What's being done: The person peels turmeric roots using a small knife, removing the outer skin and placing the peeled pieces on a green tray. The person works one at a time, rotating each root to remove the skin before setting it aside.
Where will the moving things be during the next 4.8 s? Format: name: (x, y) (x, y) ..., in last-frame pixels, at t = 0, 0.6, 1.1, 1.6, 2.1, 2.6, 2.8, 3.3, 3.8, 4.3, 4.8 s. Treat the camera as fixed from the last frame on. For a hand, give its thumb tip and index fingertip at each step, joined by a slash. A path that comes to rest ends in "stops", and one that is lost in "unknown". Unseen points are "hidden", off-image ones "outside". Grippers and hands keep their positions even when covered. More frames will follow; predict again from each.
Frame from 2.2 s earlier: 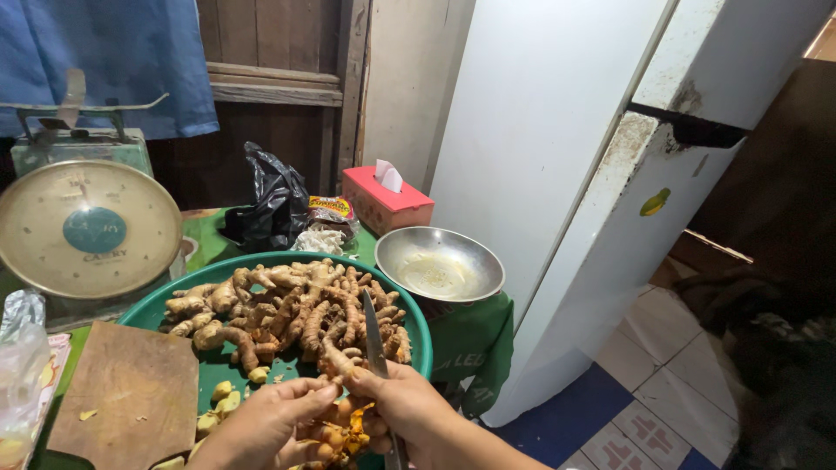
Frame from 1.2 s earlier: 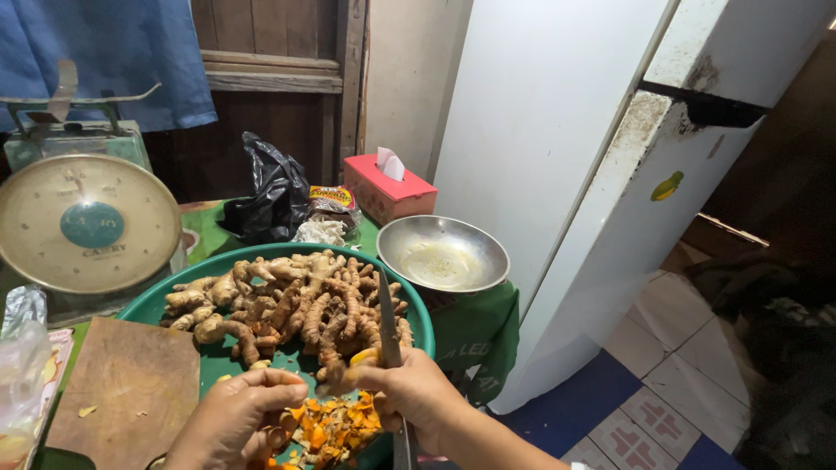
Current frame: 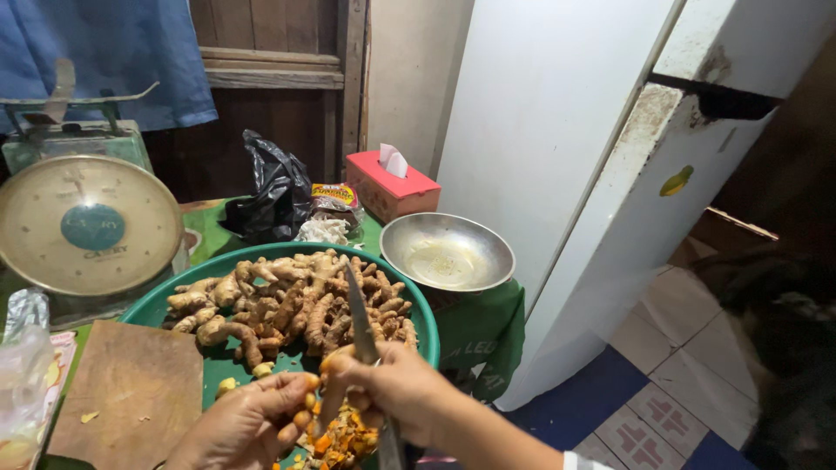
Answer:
small steel knife: (370, 359) (419, 344) (336, 392) (404, 346) (397, 365) (380, 367) (375, 372) (303, 435) (305, 434) (308, 436) (292, 437)
long unpeeled turmeric root: (333, 389) (397, 348) (390, 349) (382, 351) (371, 371) (370, 380) (367, 382) hidden hidden hidden hidden
small turmeric piece: hidden hidden hidden hidden hidden hidden (257, 393) (261, 400) (270, 410) (274, 415) (266, 415)
left hand: (299, 381)/(310, 384) (270, 413)/(275, 404) (298, 429)/(297, 418) (255, 423)/(276, 396) (255, 437)/(262, 420) (274, 447)/(274, 445) (280, 404)/(281, 391) (258, 418)/(255, 399) (268, 423)/(265, 406) (277, 422)/(275, 411) (265, 430)/(268, 413)
right hand: (337, 366)/(342, 378) (388, 338)/(383, 340) (339, 417)/(340, 418) (382, 361)/(365, 362) (371, 369)/(366, 385) (366, 364)/(352, 365) (363, 354)/(346, 352) (311, 442)/(284, 408) (312, 444)/(285, 415) (319, 446)/(293, 432) (300, 442)/(278, 425)

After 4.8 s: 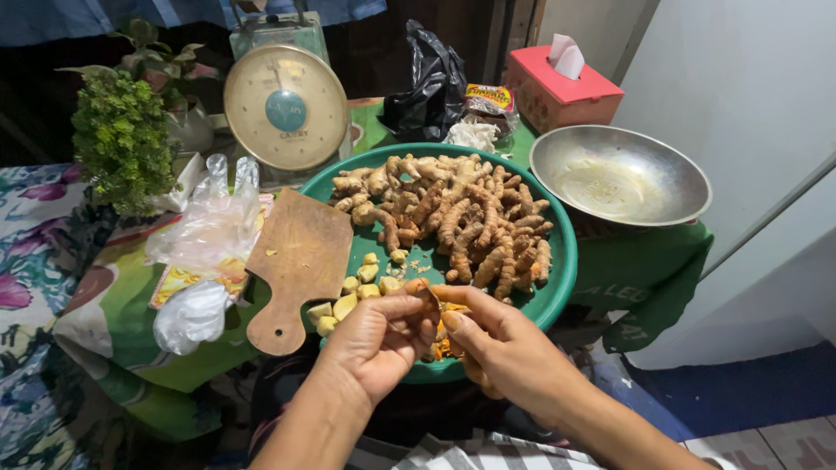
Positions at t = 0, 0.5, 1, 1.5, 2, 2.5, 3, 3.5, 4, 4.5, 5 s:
small steel knife: (443, 311) (456, 317) (448, 310) (439, 312) (435, 316) (444, 325) (445, 326) (441, 324) (445, 320) (462, 320) (429, 320)
small turmeric piece: (419, 289) (425, 289) (431, 300) (407, 280) (406, 287) (404, 280) (405, 279) (405, 282) (420, 297) (409, 288) (399, 283)
left hand: (418, 300)/(421, 288) (418, 296)/(424, 287) (418, 295)/(426, 289) (403, 295)/(405, 280) (406, 298)/(406, 286) (399, 293)/(401, 278) (397, 292)/(402, 274) (400, 292)/(399, 277) (410, 306)/(415, 291) (405, 300)/(408, 282) (390, 310)/(394, 279)
right hand: (450, 317)/(431, 297) (456, 313)/(430, 296) (453, 311)/(436, 295) (449, 324)/(430, 284) (440, 326)/(423, 300) (439, 319)/(421, 289) (443, 319)/(422, 286) (435, 316)/(417, 288) (434, 309)/(421, 299) (453, 294)/(438, 297) (434, 324)/(414, 290)

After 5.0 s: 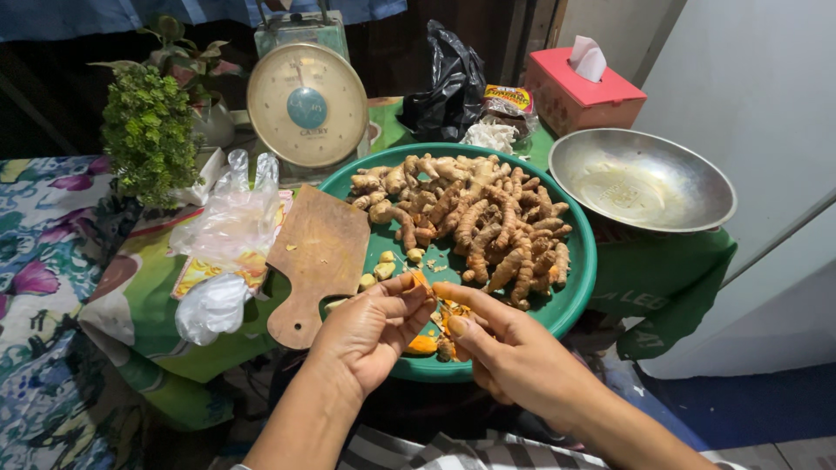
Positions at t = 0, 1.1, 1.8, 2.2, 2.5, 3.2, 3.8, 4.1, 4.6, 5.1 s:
small steel knife: (451, 320) (454, 305) (473, 325) (484, 329) (456, 323) (450, 316) (475, 334) (458, 322) (453, 314) (487, 325)
small turmeric piece: (419, 282) (438, 297) (444, 312) (429, 294) (418, 280) (432, 294) (421, 283) (420, 280) (429, 288) (441, 300)
left hand: (410, 308)/(414, 278) (431, 304)/(429, 295) (433, 313)/(440, 300) (427, 301)/(428, 286) (411, 298)/(411, 275) (425, 303)/(422, 290) (417, 297)/(417, 276) (413, 300)/(411, 274) (423, 302)/(424, 288) (429, 306)/(428, 292)
right hand: (457, 324)/(435, 289) (456, 311)/(443, 298) (464, 306)/(449, 298) (474, 303)/(453, 290) (459, 330)/(434, 296) (453, 321)/(437, 302) (464, 316)/(445, 290) (461, 329)/(438, 293) (459, 322)/(438, 295) (477, 294)/(457, 293)

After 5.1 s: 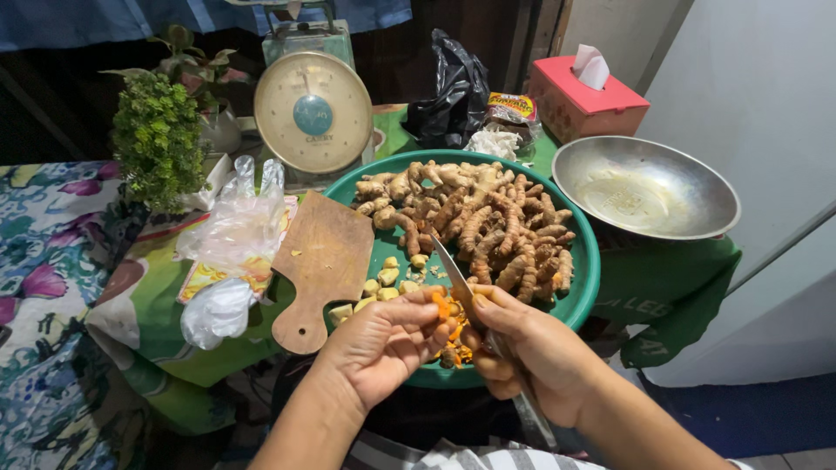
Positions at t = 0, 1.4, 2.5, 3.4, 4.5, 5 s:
small steel knife: (487, 330) (446, 321) (480, 325) (511, 334) (486, 341) (465, 320)
small turmeric piece: (441, 305) (424, 290) (441, 303) (392, 301) hidden hidden
left hand: (430, 311)/(429, 297) (412, 307)/(414, 291) (437, 313)/(443, 305) (399, 311)/(395, 290) (431, 305)/(435, 290) (433, 302)/(431, 287)
right hand: (477, 299)/(458, 298) (451, 331)/(435, 301) (468, 305)/(450, 287) (502, 298)/(489, 312) (477, 320)/(458, 300) (463, 327)/(446, 294)

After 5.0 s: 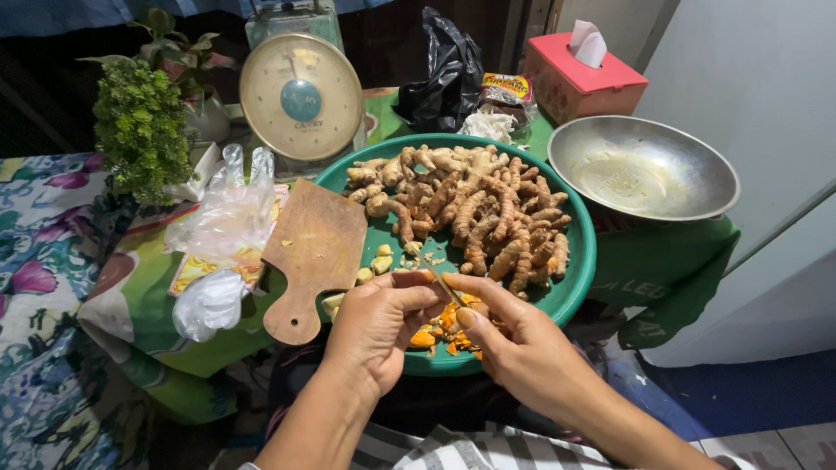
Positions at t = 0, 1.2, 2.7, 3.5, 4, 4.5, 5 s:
small steel knife: (464, 309) (481, 320) (463, 308) (492, 328) (461, 313) (463, 307) (475, 318)
small turmeric piece: (430, 278) (448, 292) (441, 283) (446, 293) (430, 280) (441, 287) (446, 290)
right hand: (461, 317)/(443, 283) (469, 305)/(453, 295) (468, 313)/(448, 291) (481, 299)/(463, 292) (465, 324)/(447, 291) (465, 313)/(452, 299) (468, 307)/(452, 297)

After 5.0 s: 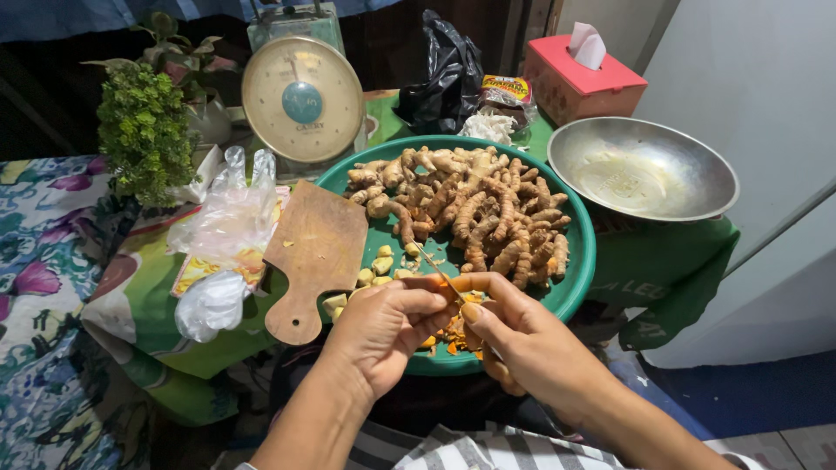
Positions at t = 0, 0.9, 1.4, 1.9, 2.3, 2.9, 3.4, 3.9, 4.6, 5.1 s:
small steel knife: (474, 317) (458, 309) (461, 304) (490, 321) (462, 311) (469, 302) (476, 317) (468, 305) (522, 322) (544, 308)
long unpeeled turmeric root: hidden hidden hidden hidden hidden hidden hidden hidden (497, 320) (516, 291)
small turmeric piece: (445, 290) (432, 280) (438, 284) (454, 293) (433, 279) (451, 292) (438, 281) (447, 286) (391, 292) hidden
left hand: (436, 300)/(436, 284) (424, 292)/(422, 280) (433, 297)/(431, 283) (443, 297)/(449, 283) (428, 296)/(429, 278) (443, 299)/(443, 287) (430, 291)/(430, 278) (436, 295)/(434, 285) (391, 299)/(385, 275) (460, 327)/(458, 294)
right hand: (468, 306)/(452, 296) (463, 321)/(445, 288) (462, 307)/(449, 290) (479, 290)/(460, 290) (466, 318)/(447, 287) (468, 304)/(455, 295) (468, 306)/(453, 287) (466, 307)/(453, 293) (514, 284)/(498, 297) (528, 276)/(509, 299)

